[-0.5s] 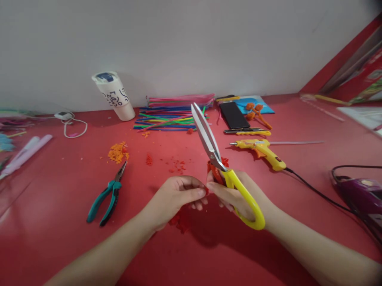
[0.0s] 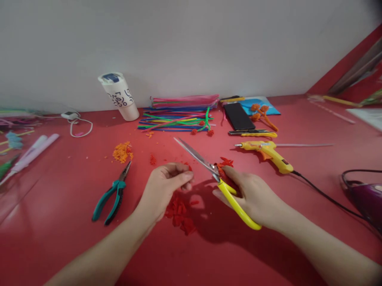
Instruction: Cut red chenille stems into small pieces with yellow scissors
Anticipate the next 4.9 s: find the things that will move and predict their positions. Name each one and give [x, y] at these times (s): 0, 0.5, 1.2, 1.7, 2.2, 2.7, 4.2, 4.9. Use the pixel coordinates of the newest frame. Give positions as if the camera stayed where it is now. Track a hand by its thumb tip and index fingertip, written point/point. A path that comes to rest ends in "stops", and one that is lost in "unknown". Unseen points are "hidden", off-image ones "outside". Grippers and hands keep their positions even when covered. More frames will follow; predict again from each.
yellow-handled scissors: [217, 177] [209, 181] [208, 182] [209, 182] [224, 163] [238, 149] [220, 172] [209, 180]
small red chenille piece: [190, 168] [172, 161] [171, 160] [173, 159] [206, 186] [229, 164] hidden hidden
small red chenille piece: hidden hidden hidden hidden hidden hidden [209, 190] [176, 160]
left hand: [193, 174]/[191, 176] [176, 165]/[178, 165] [175, 164]/[177, 166] [177, 163]/[177, 167] [204, 191]/[205, 194] [186, 175]/[185, 182] [213, 198]/[210, 195] [179, 165]/[177, 165]
right hand: [215, 189]/[225, 188] [211, 193]/[222, 190] [209, 195]/[221, 192] [210, 192]/[222, 192] [210, 184]/[214, 188] [230, 165]/[237, 172] [210, 190]/[216, 194] [210, 192]/[222, 187]

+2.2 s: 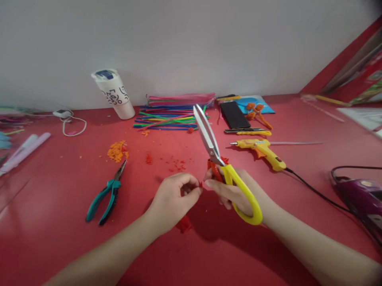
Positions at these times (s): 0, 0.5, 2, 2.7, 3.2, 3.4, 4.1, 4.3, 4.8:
yellow-handled scissors: [219, 161] [234, 147] [216, 170] [205, 178] [204, 179] [205, 179] [205, 180] [205, 180] [212, 170]
small red chenille piece: [201, 184] [224, 162] hidden hidden hidden hidden hidden hidden hidden
small red chenille piece: hidden hidden [204, 188] [172, 158] [167, 157] [166, 157] [166, 155] [166, 155] [187, 167]
left hand: [199, 189]/[201, 192] [182, 173]/[181, 181] [209, 195]/[205, 193] [174, 164]/[172, 164] [171, 163]/[171, 162] [171, 162]/[171, 162] [171, 162]/[171, 161] [171, 161]/[171, 160] [187, 171]/[188, 174]
right hand: [206, 182]/[210, 185] [226, 163]/[232, 169] [205, 188]/[212, 192] [206, 190]/[217, 185] [205, 191]/[217, 186] [205, 191]/[217, 186] [207, 190]/[218, 188] [205, 192]/[219, 188] [206, 182]/[216, 190]

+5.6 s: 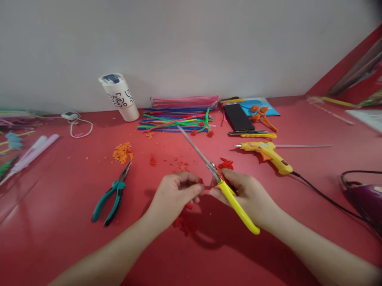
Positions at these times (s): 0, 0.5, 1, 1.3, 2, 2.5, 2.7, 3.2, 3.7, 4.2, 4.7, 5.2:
yellow-handled scissors: [217, 176] [209, 181] [210, 182] [210, 183] [211, 178] [225, 170] [221, 171] [212, 178] [209, 182] [209, 184] [207, 184] [211, 180]
small red chenille piece: [202, 183] [174, 160] [174, 160] [173, 160] [179, 162] [210, 192] [208, 190] [180, 162] [174, 160] stops
left hand: [203, 187]/[202, 188] [178, 166]/[180, 166] [178, 166]/[180, 166] [178, 166]/[180, 165] [182, 167]/[183, 168] [210, 192]/[213, 197] [212, 196]/[212, 196] [183, 167]/[180, 167] [178, 163]/[178, 166] [177, 164]/[178, 165] [175, 163]/[175, 161] [174, 164]/[175, 164]
right hand: [210, 191]/[224, 193] [211, 192]/[222, 188] [212, 191]/[221, 188] [211, 191]/[222, 190] [211, 190]/[224, 191] [212, 186]/[214, 189] [212, 187]/[217, 192] [211, 192]/[221, 188] [212, 193]/[221, 190] [208, 195]/[221, 191] [206, 197]/[219, 194] [210, 190]/[221, 189]

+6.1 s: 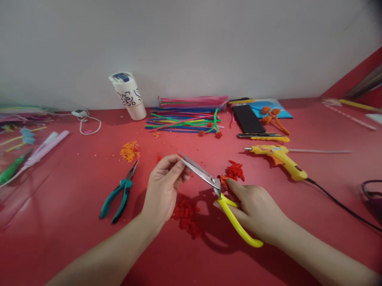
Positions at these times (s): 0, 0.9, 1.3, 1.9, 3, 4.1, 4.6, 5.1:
yellow-handled scissors: [217, 188] [218, 187] [226, 176] [242, 166] [233, 167] [227, 178] [215, 185] [214, 186]
small red chenille piece: [181, 157] [180, 157] [197, 167] [223, 194] [216, 188] [195, 167] [182, 161] [180, 159]
left hand: [184, 163]/[185, 162] [183, 162]/[185, 161] [197, 172]/[199, 176] [221, 196]/[222, 202] [214, 190]/[215, 197] [196, 170]/[194, 172] [184, 165]/[185, 165] [182, 164]/[183, 165]
right hand: [220, 199]/[229, 199] [219, 199]/[233, 202] [222, 191]/[232, 196] [226, 185]/[230, 192] [220, 186]/[222, 187] [225, 190]/[235, 192] [217, 197]/[229, 194] [216, 198]/[228, 196]

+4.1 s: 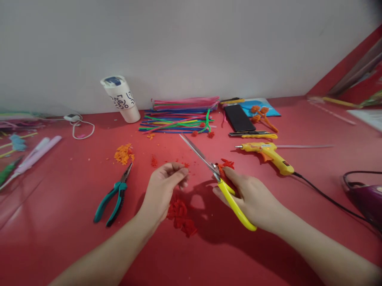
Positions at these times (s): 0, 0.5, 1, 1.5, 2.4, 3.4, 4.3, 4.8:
yellow-handled scissors: [217, 176] [207, 183] [206, 185] [206, 184] [224, 165] [227, 166] [232, 165] [228, 164]
small red chenille piece: [186, 166] [173, 161] [171, 160] [170, 159] [200, 180] [211, 190] [213, 187] [210, 189]
left hand: [187, 170]/[185, 171] [175, 165]/[176, 165] [173, 164]/[174, 165] [173, 164]/[175, 165] [201, 183]/[199, 186] [211, 193]/[210, 197] [199, 185]/[197, 199] [212, 194]/[209, 198]
right hand: [216, 187]/[225, 189] [208, 195]/[220, 192] [208, 195]/[219, 193] [208, 194]/[219, 192] [212, 181]/[215, 187] [214, 184]/[216, 186] [216, 184]/[221, 187] [216, 184]/[216, 184]

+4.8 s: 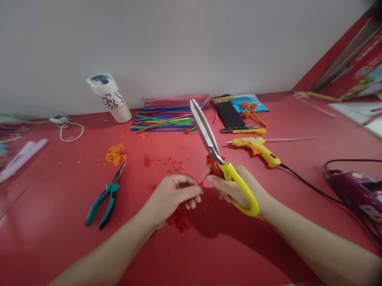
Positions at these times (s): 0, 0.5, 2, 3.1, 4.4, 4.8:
yellow-handled scissors: [217, 159] [231, 141] [207, 169] [205, 176] [203, 180] [202, 181]
small red chenille piece: [201, 184] [223, 161] hidden hidden hidden hidden
small red chenille piece: hidden hidden [199, 186] [169, 159] [164, 157] [163, 157]
left hand: [202, 189]/[200, 193] [183, 173]/[182, 183] [200, 191]/[197, 187] [172, 162]/[172, 165] [166, 161]/[168, 164] [166, 161]/[166, 165]
right hand: [206, 180]/[207, 179] [222, 161]/[230, 168] [201, 191]/[204, 190] [203, 189]/[214, 184] stops

